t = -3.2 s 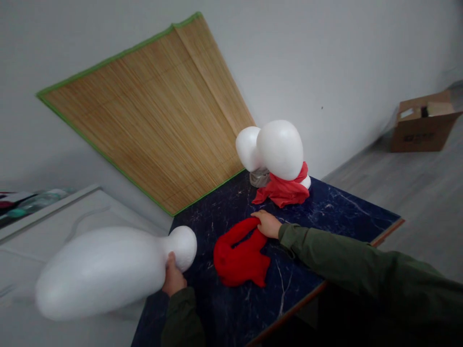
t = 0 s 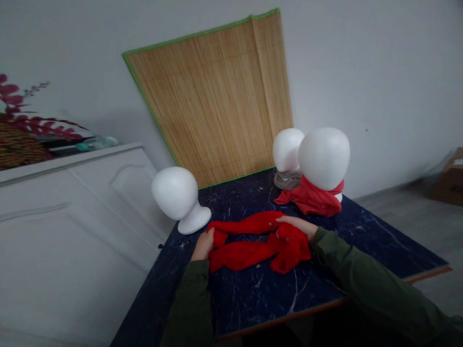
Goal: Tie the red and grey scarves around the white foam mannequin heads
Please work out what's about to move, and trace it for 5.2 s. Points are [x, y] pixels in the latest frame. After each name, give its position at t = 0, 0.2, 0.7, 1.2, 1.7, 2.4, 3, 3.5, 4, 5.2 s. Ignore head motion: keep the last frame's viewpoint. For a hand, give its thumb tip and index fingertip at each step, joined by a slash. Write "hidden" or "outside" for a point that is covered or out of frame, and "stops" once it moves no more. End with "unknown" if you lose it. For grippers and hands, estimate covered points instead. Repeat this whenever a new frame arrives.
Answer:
white foam mannequin head: [324, 162] [324, 162] [324, 162] [324, 162] [324, 162] hidden hidden [300, 166] [280, 177] [268, 212]
deep red scarf: [257, 247] [256, 247] [248, 256] [236, 245] [249, 280] stops
coral red scarf: [311, 198] [311, 198] [311, 198] [311, 198] [311, 198] hidden hidden [295, 199] [267, 216] [216, 220]
right hand: [276, 220]/[271, 226] [267, 239]/[261, 240] [250, 277]/[243, 277] [249, 288]/[238, 263] [269, 222]/[263, 221] unknown

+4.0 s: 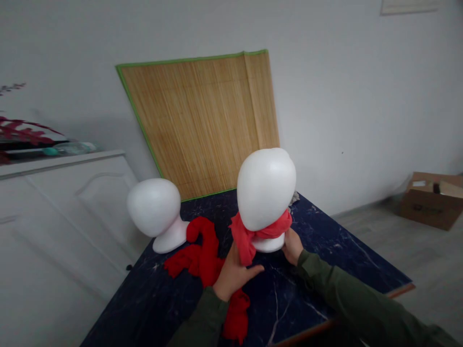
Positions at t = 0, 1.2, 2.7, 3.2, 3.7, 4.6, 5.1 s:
white foam mannequin head: [265, 195] [252, 230] [252, 201] [217, 227] [111, 263] [111, 259] [108, 262]
coral red scarf: [252, 234] [197, 239] [216, 254] stops
left hand: [257, 264]/[246, 235] [158, 216]/[170, 213] [220, 209]/[219, 204] unknown
right hand: [284, 222]/[275, 222] [269, 243]/[265, 245] [280, 219]/[273, 223] [266, 241]/[258, 242] [260, 254]/[249, 252] [294, 211]/[294, 206] [294, 204]/[293, 198]

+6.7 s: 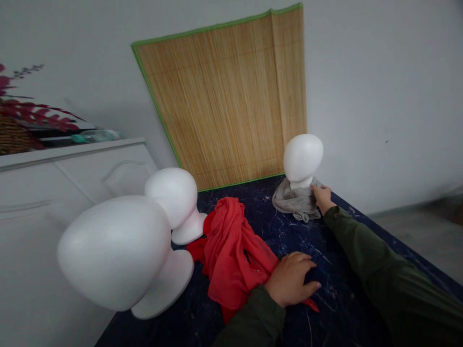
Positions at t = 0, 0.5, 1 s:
left hand: [322, 289]/[319, 266] [322, 287]/[319, 266] [280, 240]/[267, 222]

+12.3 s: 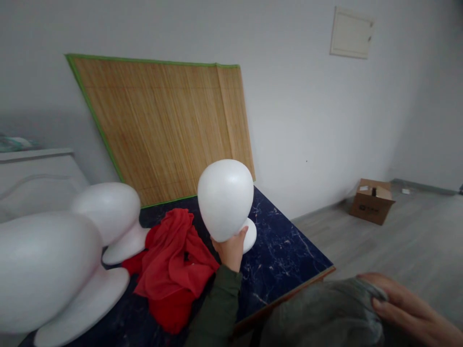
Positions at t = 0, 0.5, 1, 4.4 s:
white foam mannequin head: [227, 202] [228, 215] [232, 217] [232, 217]
grey scarf: [326, 314] [315, 309] [286, 304] [258, 243]
left hand: [244, 228]/[230, 219] [245, 245]/[226, 234] [265, 286]/[271, 280] [179, 241]/[188, 235]
right hand: [369, 299]/[350, 295] [311, 256]/[306, 267] [276, 241]/[278, 254] [264, 253]/[266, 232]

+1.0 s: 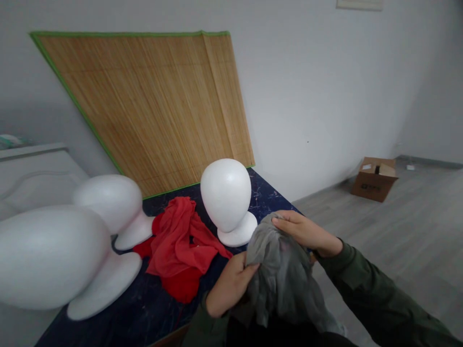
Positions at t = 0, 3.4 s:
grey scarf: [282, 275] [257, 223]
left hand: [262, 261]/[269, 256] [180, 226]/[188, 219]
right hand: [272, 220]/[274, 232] [263, 233]/[265, 213]

